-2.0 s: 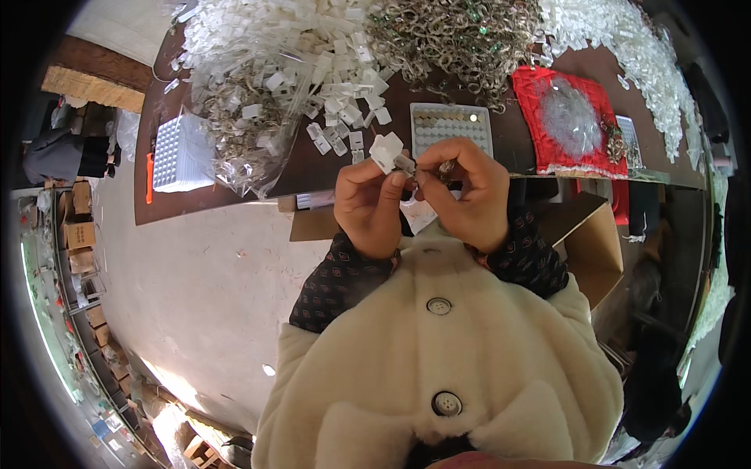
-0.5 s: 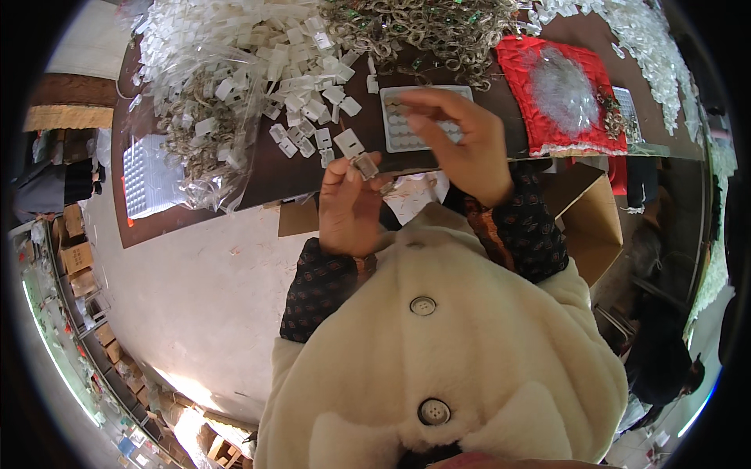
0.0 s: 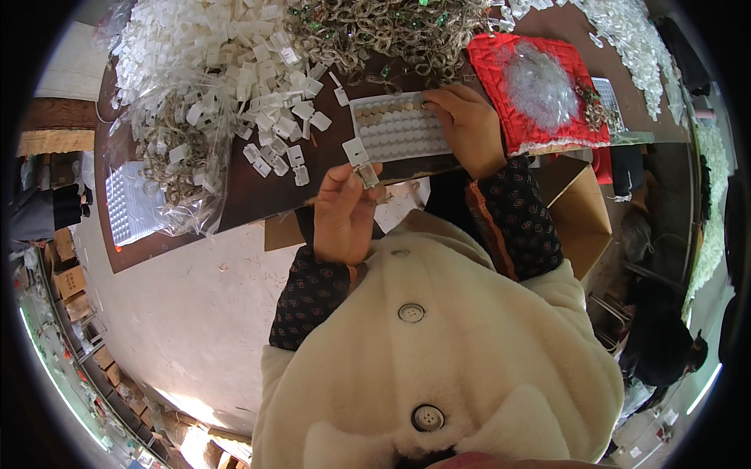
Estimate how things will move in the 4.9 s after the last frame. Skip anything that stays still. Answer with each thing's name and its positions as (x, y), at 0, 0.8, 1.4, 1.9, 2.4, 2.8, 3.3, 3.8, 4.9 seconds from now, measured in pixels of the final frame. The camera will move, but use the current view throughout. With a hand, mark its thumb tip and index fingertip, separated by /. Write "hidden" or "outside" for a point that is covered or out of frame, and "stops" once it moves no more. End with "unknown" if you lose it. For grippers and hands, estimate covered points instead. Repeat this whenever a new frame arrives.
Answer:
white plastic battery case: (361, 163) (372, 161) (367, 153) (369, 161) (383, 173) (375, 183) (371, 180) (383, 175) (390, 184)
coiled LED wire string: (383, 196) (392, 201) (388, 192) (390, 203) (392, 217) (387, 212) (385, 214) (392, 204) (397, 211)
left hand: (347, 181)/(349, 170) (361, 185)/(358, 169) (353, 173)/(356, 159) (356, 185)/(354, 170) (365, 188)/(369, 179) (350, 184)/(367, 165) (346, 177)/(376, 157) (369, 175)/(373, 172) (372, 186)/(377, 174)
right hand: (436, 105)/(431, 95) (401, 174)/(385, 164) (423, 108)/(421, 96) (392, 172)/(383, 162) (385, 161)/(377, 152) (392, 193)/(383, 186) (394, 206)/(385, 185) (529, 126)/(531, 116) (408, 179)/(407, 168)

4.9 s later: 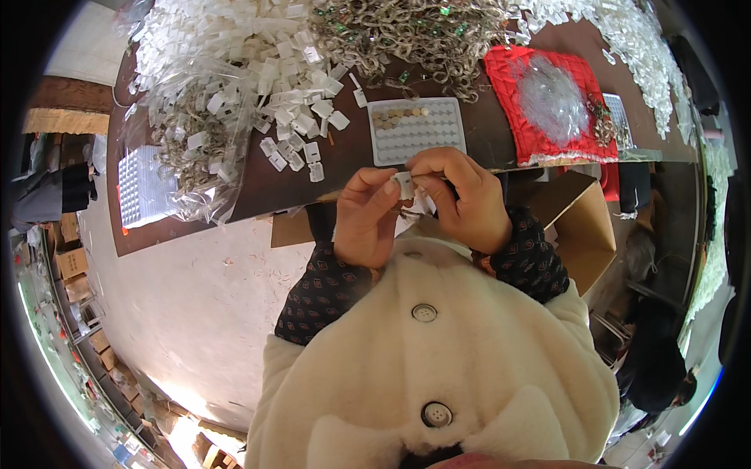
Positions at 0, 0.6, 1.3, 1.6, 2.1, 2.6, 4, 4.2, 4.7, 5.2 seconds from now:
white plastic battery case: (404, 185) (344, 179) hidden hidden hidden (351, 205) hidden hidden hidden hidden
white plastic battery case: (358, 91) (355, 90) (356, 148) (352, 149) (368, 153) (383, 180) (345, 169) (338, 166) (337, 160) (330, 156)
coiled LED wire string: (408, 212) (351, 202) (357, 211) (359, 215) (364, 223) hidden hidden hidden hidden hidden
coiled LED wire string: hidden hidden (406, 84) (407, 84) (411, 120) (419, 173) (406, 176) (407, 178) (405, 181) (394, 184)
left hand: (386, 187)/(392, 175) (327, 167)/(341, 155) (348, 162)/(364, 151) (343, 163)/(360, 152) (362, 174)/(376, 152) (379, 197)/(377, 172) (358, 184)/(346, 165) (350, 182)/(340, 169) (350, 186)/(336, 173) (337, 175)/(335, 162)
right hand: (421, 181)/(421, 171) (358, 99)/(364, 79) (422, 81)/(412, 73) (424, 78)/(418, 75) (406, 138)/(406, 122) (410, 165)/(401, 155) (382, 176)/(378, 169) (378, 182)/(367, 165) (373, 190)/(362, 174) (367, 182)/(360, 164)

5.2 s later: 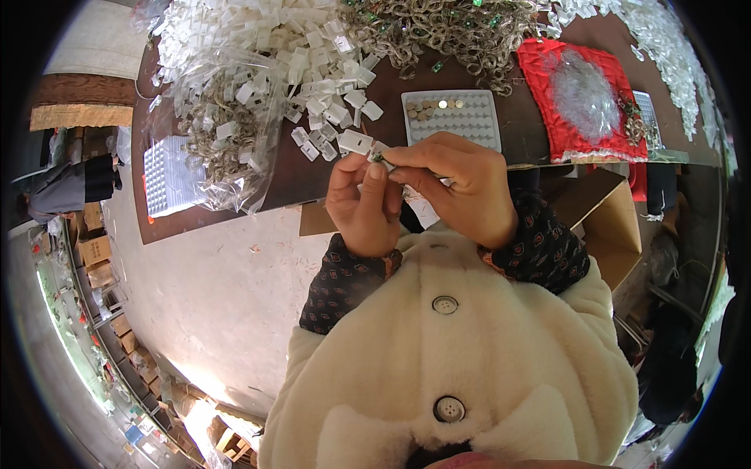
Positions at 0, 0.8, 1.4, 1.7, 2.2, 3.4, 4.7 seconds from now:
white plastic battery case: (365, 147) (380, 141) (366, 151) (372, 157) (366, 159) (366, 146) (418, 157)
coiled LED wire string: (429, 177) (427, 178) (425, 179) (433, 166) (423, 169) (400, 176) (428, 193)
left hand: (371, 166)/(369, 153) (385, 167)/(389, 148) (382, 174)/(364, 165) (384, 178)/(362, 168) (382, 180)/(357, 171) (371, 173)/(365, 162) (413, 175)/(412, 163)
right hand: (403, 174)/(396, 156) (418, 167)/(402, 158) (410, 181)/(398, 162) (416, 180)/(403, 157) (402, 187)/(404, 168) (403, 182)/(385, 158) (443, 163)/(439, 153)

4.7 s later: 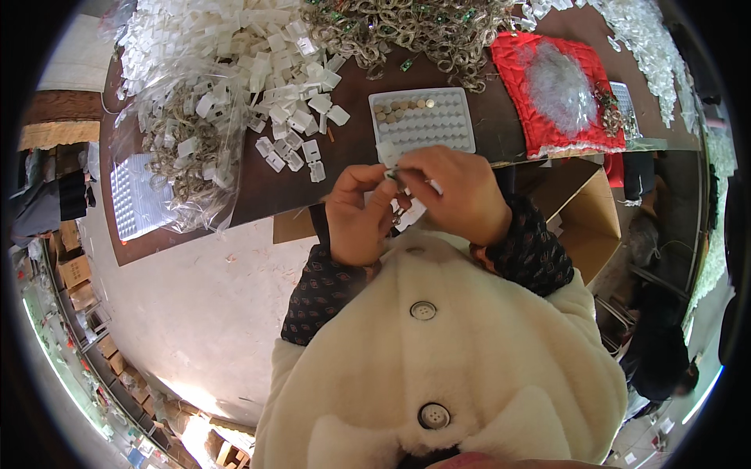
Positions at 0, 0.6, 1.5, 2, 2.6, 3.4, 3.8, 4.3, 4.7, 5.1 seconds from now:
white plastic battery case: (388, 162) (369, 153) (369, 151) (368, 152) (385, 170) (369, 180) (389, 180) (400, 180) (400, 182) (405, 184)
coiled LED wire string: (401, 199) (393, 197) (390, 196) (391, 203) (394, 224) (385, 222) (398, 221) (399, 224) (402, 224) (407, 224)
left hand: (384, 181)/(382, 168) (363, 171)/(361, 156) (359, 167)/(363, 156) (360, 172)/(364, 162) (369, 183)/(374, 176) (353, 180)/(377, 165) (366, 174)/(394, 180) (380, 174)/(401, 176) (384, 179)/(398, 173) (389, 180)/(402, 175)
right hand: (415, 167)/(410, 157) (418, 131)/(409, 122) (418, 112)/(410, 95) (395, 158)/(389, 151) (390, 155)/(379, 148) (387, 192)/(382, 183) (495, 144)/(494, 129) (528, 109)/(527, 97) (536, 113)/(537, 105) (546, 118)/(545, 113)

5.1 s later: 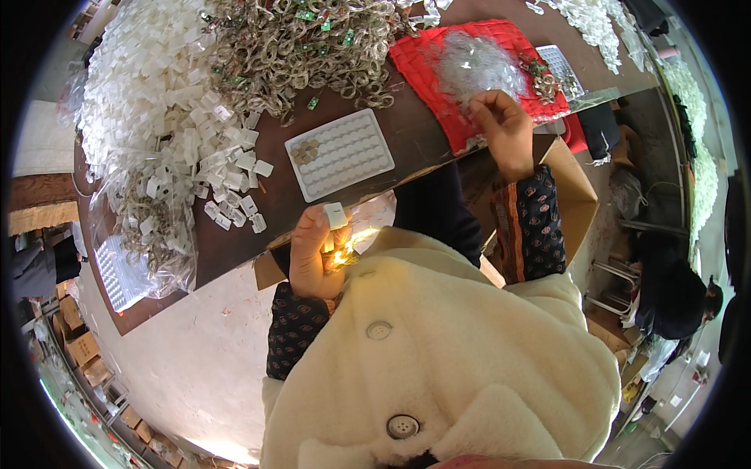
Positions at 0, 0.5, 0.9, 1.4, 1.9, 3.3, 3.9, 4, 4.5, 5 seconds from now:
white plastic battery case: (334, 216) (336, 221) (326, 227) (276, 243) hidden hidden hidden hidden hidden hidden
white plastic battery case: (263, 169) (263, 169) (263, 169) (258, 169) (288, 206) (309, 204) (323, 194) (316, 198) (295, 209) (294, 212)
coiled LED wire string: (345, 252) (345, 257) (339, 254) (296, 261) (312, 260) (330, 255) (340, 255) (337, 257) (328, 257) hidden
coiled LED wire string: hidden hidden hidden hidden hidden (420, 121) (353, 199) (340, 206) (358, 210) (355, 213)
left hand: (318, 217)/(332, 207) (321, 221)/(327, 211) (313, 231)/(316, 219) (260, 227)/(263, 221) (293, 220)/(304, 207) (299, 213)/(317, 208) (318, 214)/(327, 197) (312, 215)/(322, 199) (306, 223)/(297, 201) (312, 224)/(297, 209)
right hand: (466, 109)/(465, 104) (347, 212)/(341, 206) (337, 219)/(330, 213) (272, 180)/(267, 159) (310, 213)/(304, 200) (409, 123)/(409, 104) (361, 197)/(356, 183) (349, 204)/(339, 193) (337, 214)/(323, 204) (329, 219)/(316, 210)

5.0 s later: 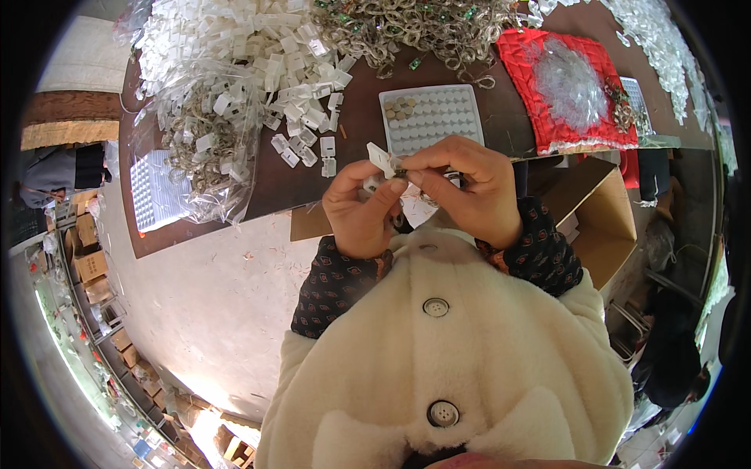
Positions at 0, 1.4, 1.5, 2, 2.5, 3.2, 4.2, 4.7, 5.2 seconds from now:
white plastic battery case: (385, 162) (375, 150) (374, 148) (362, 150) (371, 148) (375, 144) (379, 152) (391, 165) (378, 176)
coiled LED wire string: (446, 179) (414, 189) (406, 181) (389, 185) (398, 187) (396, 187) (403, 199) (405, 211) (393, 214)
left hand: (396, 180)/(384, 161) (373, 176)/(367, 163) (373, 172)/(367, 159) (360, 169)/(357, 158) (366, 170)/(360, 153) (372, 168)/(368, 153) (364, 171)/(374, 160) (372, 179)/(376, 173) (359, 170)/(382, 157)
right hand: (419, 179)/(409, 165) (405, 184)/(397, 166) (409, 177)/(400, 160) (412, 117)/(404, 107) (400, 151)/(393, 141) (400, 158)/(380, 155) (398, 167)/(386, 156) (393, 155)/(389, 144) (396, 185)/(382, 177)

